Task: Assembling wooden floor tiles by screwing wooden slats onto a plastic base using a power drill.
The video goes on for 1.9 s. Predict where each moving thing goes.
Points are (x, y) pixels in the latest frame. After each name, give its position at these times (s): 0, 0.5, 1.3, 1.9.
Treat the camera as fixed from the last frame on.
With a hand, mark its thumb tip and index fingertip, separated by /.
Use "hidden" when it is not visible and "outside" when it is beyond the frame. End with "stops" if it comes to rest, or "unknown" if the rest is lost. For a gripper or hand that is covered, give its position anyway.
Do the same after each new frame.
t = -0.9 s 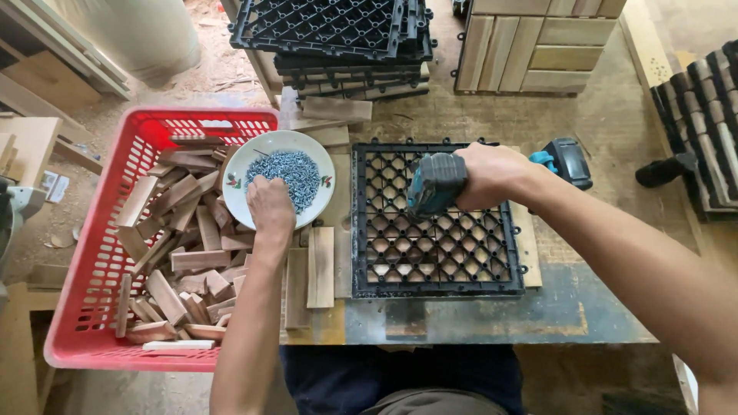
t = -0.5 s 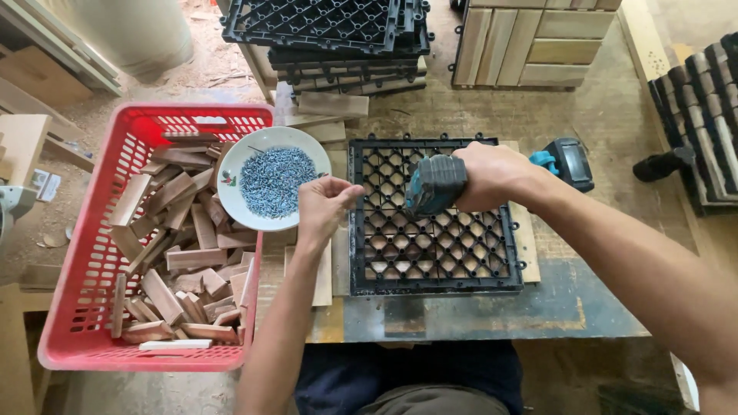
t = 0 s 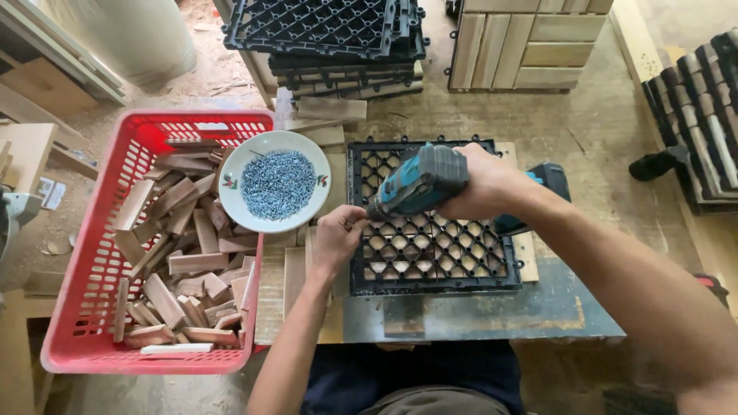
teal and black cordless drill: (444, 182) (431, 178) (412, 178) (392, 166)
left hand: (367, 217)/(369, 212) (370, 217)/(369, 214) (365, 219)/(366, 218) (362, 215)/(352, 164)
right hand: (434, 207)/(439, 194) (428, 208)/(432, 195) (424, 202)/(424, 197) (404, 186)/(404, 178)

